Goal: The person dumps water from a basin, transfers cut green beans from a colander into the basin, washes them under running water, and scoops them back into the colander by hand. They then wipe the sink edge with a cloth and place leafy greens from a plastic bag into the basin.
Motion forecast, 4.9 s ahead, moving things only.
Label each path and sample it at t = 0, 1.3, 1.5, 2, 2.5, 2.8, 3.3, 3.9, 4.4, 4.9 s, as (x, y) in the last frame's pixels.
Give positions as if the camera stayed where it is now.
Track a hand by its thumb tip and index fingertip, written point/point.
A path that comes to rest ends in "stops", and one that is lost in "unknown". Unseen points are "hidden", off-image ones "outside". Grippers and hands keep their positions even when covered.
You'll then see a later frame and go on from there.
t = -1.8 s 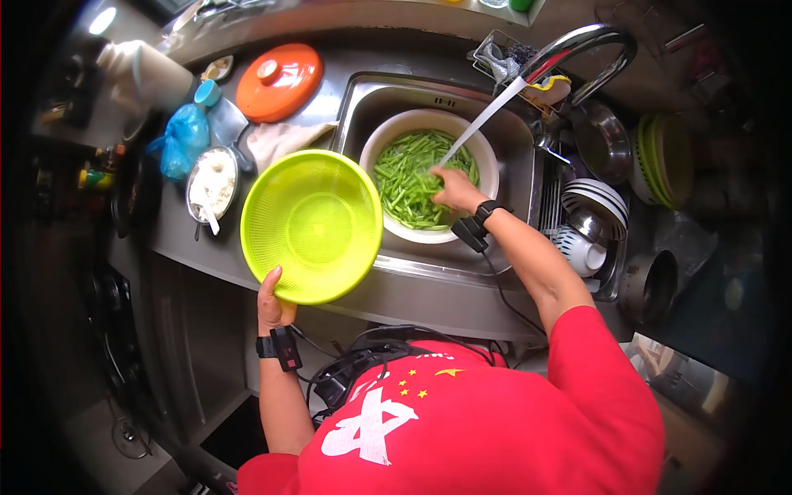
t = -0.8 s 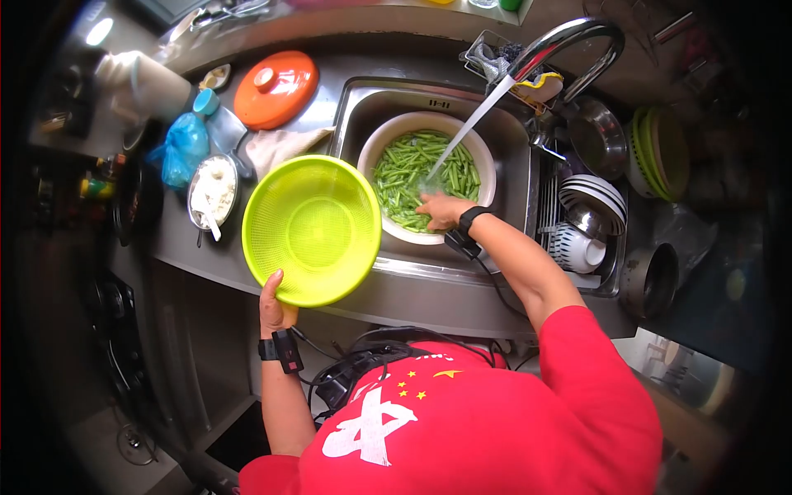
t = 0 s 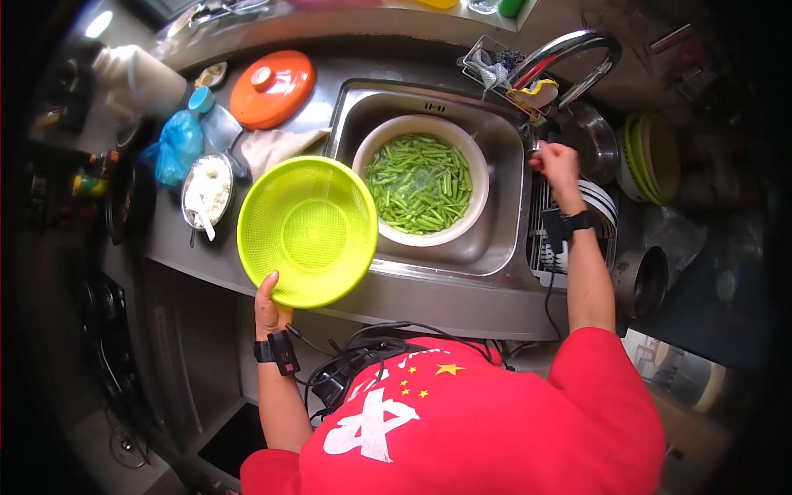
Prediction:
lime green plastic colander: (308, 231) (307, 231) (306, 232) (307, 232) (310, 234) (328, 215) (375, 207) (351, 202) (350, 209) (332, 212)
cut green beans: (420, 184) (413, 182) (412, 184) (413, 184) (413, 184) (424, 179) (384, 185) (356, 208) (357, 212) (339, 214)
left hand: (274, 273)/(280, 257) (273, 272)/(279, 259) (273, 273)/(280, 259) (274, 273)/(280, 259) (268, 267)/(271, 251) (288, 239)/(280, 220) (338, 219)/(332, 205) (309, 241)/(309, 220) (303, 247)/(311, 228) (290, 253)/(293, 233)
right hand: (532, 143)/(529, 158) (431, 210)/(416, 191) (427, 182)/(417, 162) (415, 232)/(400, 185) (423, 191)/(423, 169) (432, 178)/(428, 161) (394, 209)/(380, 161) (451, 138)/(447, 138) (427, 156)/(438, 137) (415, 217)/(399, 182)

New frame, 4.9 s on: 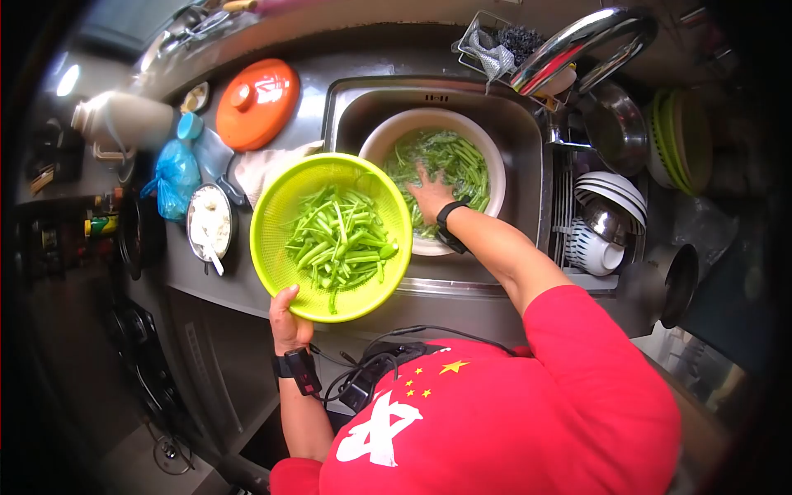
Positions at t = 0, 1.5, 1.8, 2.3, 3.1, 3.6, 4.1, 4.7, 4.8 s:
lime green plastic colander: (332, 238) (361, 224) (361, 226) (336, 229) (332, 233) (368, 229) (357, 225) (333, 234) (332, 232)
cut green beans: (339, 240) (359, 229) (363, 229) (341, 230) (337, 234) (362, 237) (360, 229) (338, 234) (337, 232)
left hand: (293, 288)/(295, 264) (332, 276)/(324, 241) (330, 278)/(319, 245) (306, 287)/(296, 255) (304, 286)/(293, 255) (334, 275)/(327, 240) (324, 279)/(317, 245) (302, 293)/(294, 261) (303, 292)/(296, 260)
right hand: (427, 219)/(407, 182) (405, 232)/(377, 206) (411, 205)/(398, 194) (431, 235)/(434, 182) (443, 189)/(431, 169) (382, 253)/(341, 215) (409, 202)/(394, 188) (397, 182)/(413, 143) (396, 202)/(402, 160)

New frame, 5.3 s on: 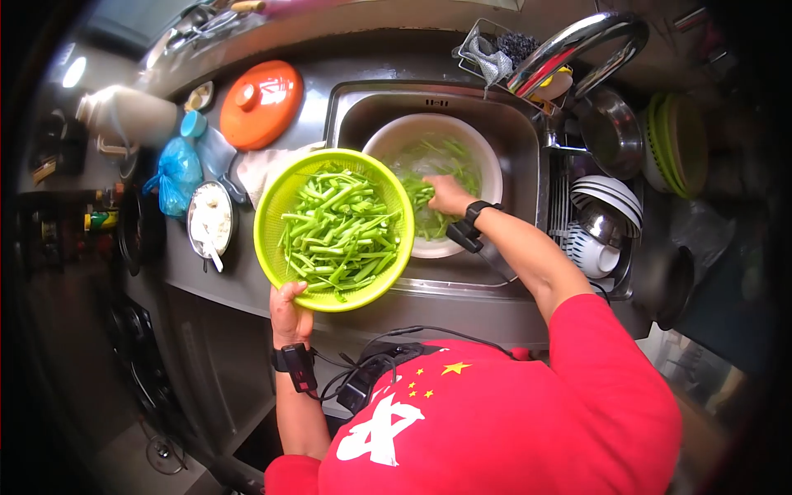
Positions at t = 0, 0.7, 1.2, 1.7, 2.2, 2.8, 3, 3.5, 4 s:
lime green plastic colander: (334, 230) (349, 225) (351, 224) (352, 226) (343, 211) (334, 213) (333, 214) stops
cut green beans: (339, 231) (349, 226) (345, 228) (355, 226) (346, 210) (335, 211) (334, 214) stops
left hand: (302, 285)/(297, 253) (318, 273)/(307, 234) (321, 278)/(314, 241) (316, 283)/(317, 249) (310, 270)/(308, 239) (304, 274)/(299, 243) stops
right hand: (431, 201)/(422, 182) (394, 197)/(375, 168) (392, 246)/(360, 219) (440, 142)/(431, 145) (460, 175)/(458, 173) (390, 195)/(378, 184) (425, 190)/(424, 167) (435, 238)/(432, 228) (436, 184)/(430, 174)

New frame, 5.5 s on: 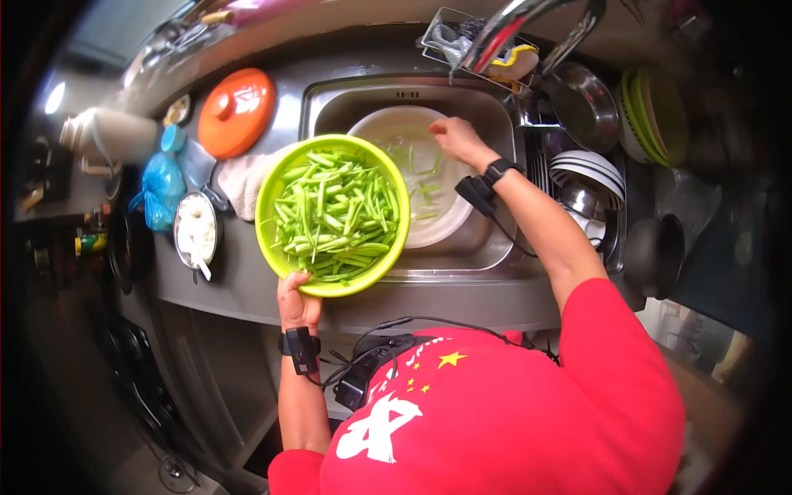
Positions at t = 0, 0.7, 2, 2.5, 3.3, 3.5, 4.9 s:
right hand: (435, 135)/(428, 129) (389, 213)/(388, 203) (388, 134)/(381, 134) (408, 162)/(418, 144) (401, 194)/(400, 191) (401, 166)/(400, 164) (405, 184)/(396, 179)

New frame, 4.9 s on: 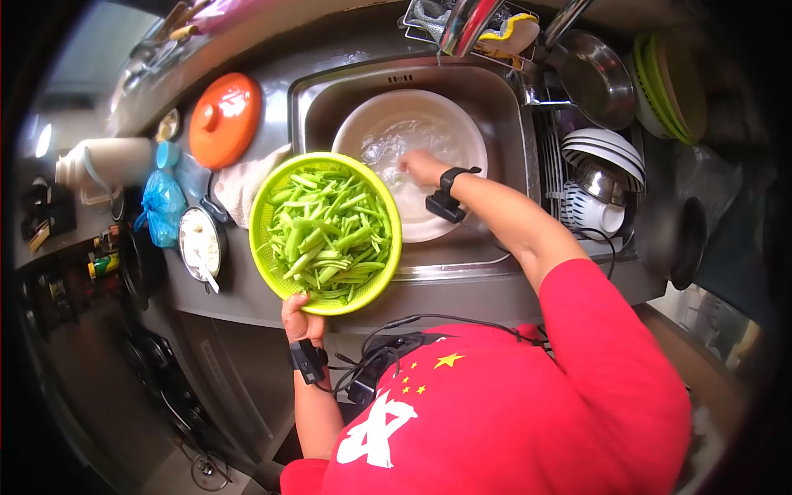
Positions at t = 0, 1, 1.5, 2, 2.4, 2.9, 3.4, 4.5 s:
right hand: (407, 172)/(398, 168) (414, 207)/(417, 206) (398, 120)/(394, 122) (376, 157)/(369, 150) (350, 175)/(355, 180) (372, 168)/(371, 165) (348, 150)/(341, 151) (412, 148)/(406, 147)

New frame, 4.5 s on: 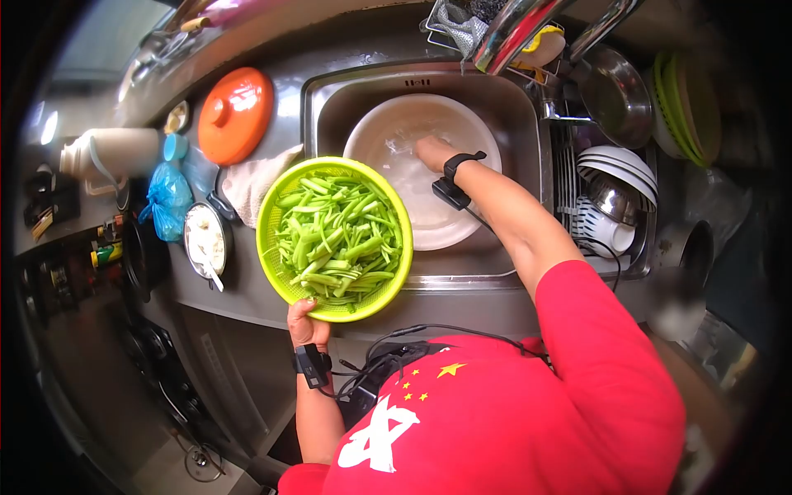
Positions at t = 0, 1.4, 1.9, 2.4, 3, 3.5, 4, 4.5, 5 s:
lime green plastic colander: (334, 239) (316, 281) (436, 256) (477, 276) (492, 310) (571, 359) (712, 320) (710, 291) (705, 308)
cut green beans: (337, 239) (307, 296) (432, 267) (474, 284) (489, 325) (571, 379) (712, 323) (713, 292) (709, 317)
left hand: (312, 302)/(307, 269) (312, 300)/(307, 263) (287, 288)/(283, 257) (314, 278)/(314, 253) stops
right hand: (426, 153)/(419, 152) (390, 236)/(393, 242) (525, 255)/(515, 247) (549, 290)/(544, 279) (540, 308)/(532, 298) (582, 339)/(573, 332) (685, 330)/(681, 325) (695, 310)/(686, 301) (564, 284)/(553, 279)

